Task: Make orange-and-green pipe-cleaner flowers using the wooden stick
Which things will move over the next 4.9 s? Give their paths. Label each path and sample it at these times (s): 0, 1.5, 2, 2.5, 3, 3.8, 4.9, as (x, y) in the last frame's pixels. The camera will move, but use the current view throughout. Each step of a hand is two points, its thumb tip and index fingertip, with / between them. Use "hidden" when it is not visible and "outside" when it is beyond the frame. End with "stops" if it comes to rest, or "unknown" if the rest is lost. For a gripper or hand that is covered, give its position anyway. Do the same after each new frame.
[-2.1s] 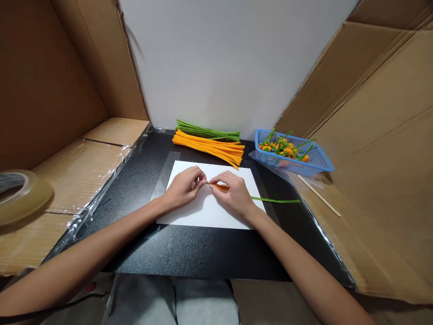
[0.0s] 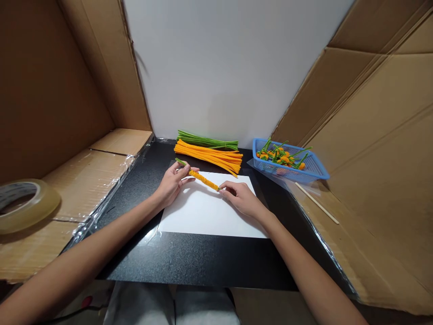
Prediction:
orange-and-green pipe-cleaner flower: (205, 181) (199, 205) (205, 192) (207, 193) (208, 193) (203, 189) (207, 192)
left hand: (190, 165)/(187, 166) (207, 177)/(206, 185) (208, 186)/(206, 182) (209, 187)/(206, 183) (209, 190)/(207, 187) (205, 183)/(203, 181) (210, 192)/(208, 186)
right hand: (221, 191)/(219, 193) (215, 191)/(211, 191) (225, 187)/(214, 179) (225, 187)/(215, 180) (221, 190)/(211, 184) (213, 188)/(217, 182) (221, 185)/(214, 186)

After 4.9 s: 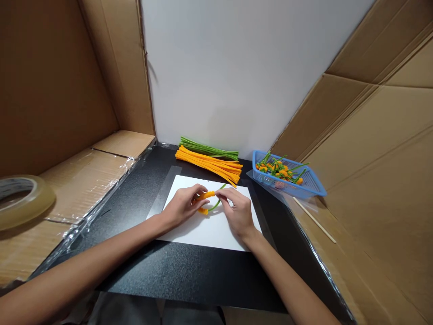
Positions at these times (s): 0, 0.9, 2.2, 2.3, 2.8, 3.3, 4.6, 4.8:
orange-and-green pipe-cleaner flower: (206, 200) (207, 200) (209, 197) (213, 196) (208, 200) (217, 188) (206, 194) (206, 195)
left hand: (208, 201)/(207, 195) (206, 198)/(207, 197) (205, 190)/(206, 190) (203, 186)/(202, 193) (202, 193)/(200, 200) (182, 181)/(178, 186) (183, 196)/(191, 199) (187, 194)/(193, 196)
right hand: (221, 195)/(213, 196) (226, 195)/(217, 193) (220, 195)/(217, 188) (222, 193)/(220, 186) (222, 194)/(217, 191) (238, 190)/(234, 192) (226, 198)/(217, 197) (223, 198)/(218, 198)

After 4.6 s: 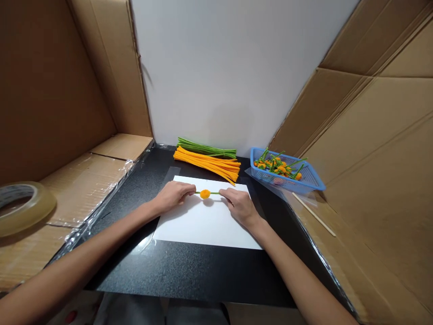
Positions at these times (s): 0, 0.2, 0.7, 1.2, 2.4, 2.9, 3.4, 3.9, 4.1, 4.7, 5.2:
orange-and-green pipe-cleaner flower: (205, 193) (205, 195) (199, 196) (202, 210) (200, 202) (203, 198) (205, 206) (209, 190) (208, 194) stops
left hand: (182, 196)/(190, 198) (186, 194)/(192, 196) (209, 198)/(207, 196) (212, 226)/(207, 210) (209, 212)/(208, 202) (209, 203)/(206, 198) (210, 210)/(209, 206) (207, 195)/(202, 186) (212, 202)/(213, 189) (208, 195)/(214, 192) (209, 196)/(214, 194)
right hand: (225, 196)/(216, 196) (222, 197)/(216, 197) (217, 198)/(209, 194) (219, 199)/(209, 198) (220, 197)/(212, 196) (214, 197)/(210, 195) (212, 200)/(212, 203) (217, 195)/(215, 198) (212, 203)/(207, 204) (213, 199)/(211, 203) (214, 198)/(212, 201)

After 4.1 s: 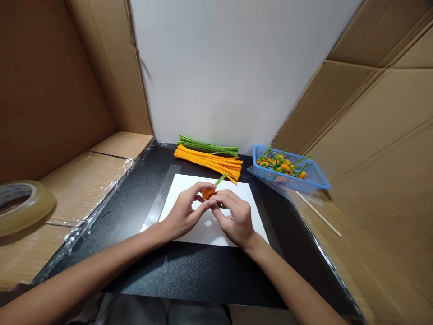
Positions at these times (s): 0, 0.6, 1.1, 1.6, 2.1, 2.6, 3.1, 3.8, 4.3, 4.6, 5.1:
orange-and-green pipe-cleaner flower: (209, 193) (210, 193) (210, 194) (208, 196) (201, 196) (199, 197) (196, 203) (192, 204) (194, 205) stops
left hand: (213, 202)/(214, 188) (209, 194)/(215, 191) (209, 195)/(215, 193) (211, 199)/(213, 196) (207, 191)/(205, 197) (203, 182)/(207, 192) (203, 183)/(202, 200) (199, 177)/(194, 202) (200, 180)/(196, 204) stops
right hand: (213, 202)/(208, 203) (214, 198)/(212, 202) (215, 196)/(213, 200) (217, 196)/(212, 191) (210, 202)/(203, 203) (205, 202)/(203, 201) (204, 204)/(202, 206) (201, 209)/(197, 213) (200, 209)/(197, 211) (198, 209)/(197, 208) (201, 205)/(200, 206)

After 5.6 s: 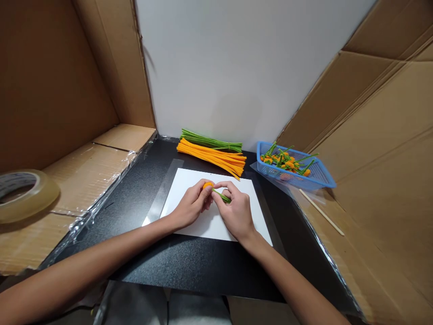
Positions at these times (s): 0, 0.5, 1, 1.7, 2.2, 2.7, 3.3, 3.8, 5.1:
orange-and-green pipe-cleaner flower: (210, 187) (211, 186) (212, 189) (202, 197) (199, 202) (201, 203) (207, 191) (202, 193) (210, 187)
left hand: (213, 185)/(215, 192) (212, 185)/(215, 193) (213, 188)/(218, 191) (205, 177)/(204, 192) (201, 176)/(200, 197) (208, 182)/(201, 198) (216, 196)/(210, 190) (213, 199)/(203, 193) (206, 189)/(204, 191)
right hand: (214, 192)/(213, 190) (214, 191)/(211, 191) (217, 192)/(212, 190) (211, 197)/(205, 197) (204, 201)/(202, 204) (206, 203)/(202, 205) (217, 194)/(210, 194) (213, 196)/(209, 197) (231, 182)/(232, 175)

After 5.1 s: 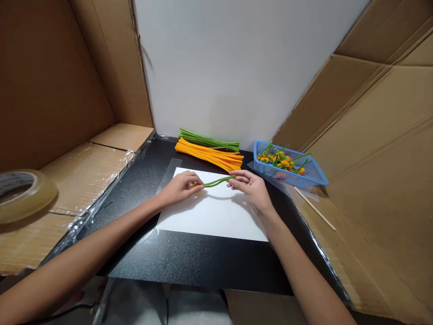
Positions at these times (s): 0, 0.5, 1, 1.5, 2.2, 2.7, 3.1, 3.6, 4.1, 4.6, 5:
orange-and-green pipe-cleaner flower: (208, 185) (210, 191) (211, 192) (211, 189) (204, 179) (207, 193) (206, 201) (206, 198) (210, 196) (212, 198) (207, 192)
left hand: (204, 187)/(203, 189) (208, 191)/(208, 194) (210, 195)/(206, 199) (211, 195)/(210, 186) (202, 180)/(203, 180) (208, 192)/(207, 194) (206, 200)/(210, 195) (206, 199)/(205, 194) (212, 197)/(207, 192) (213, 202)/(212, 194) (212, 196)/(214, 188)
right hand: (229, 180)/(230, 174) (224, 180)/(222, 177) (229, 176)/(226, 179) (227, 177)/(225, 178) (221, 185)/(221, 184) (213, 196)/(209, 188) (211, 203)/(207, 203) (211, 202)/(206, 198) (217, 193)/(210, 192) (214, 188)/(213, 188) (213, 192)/(209, 189)

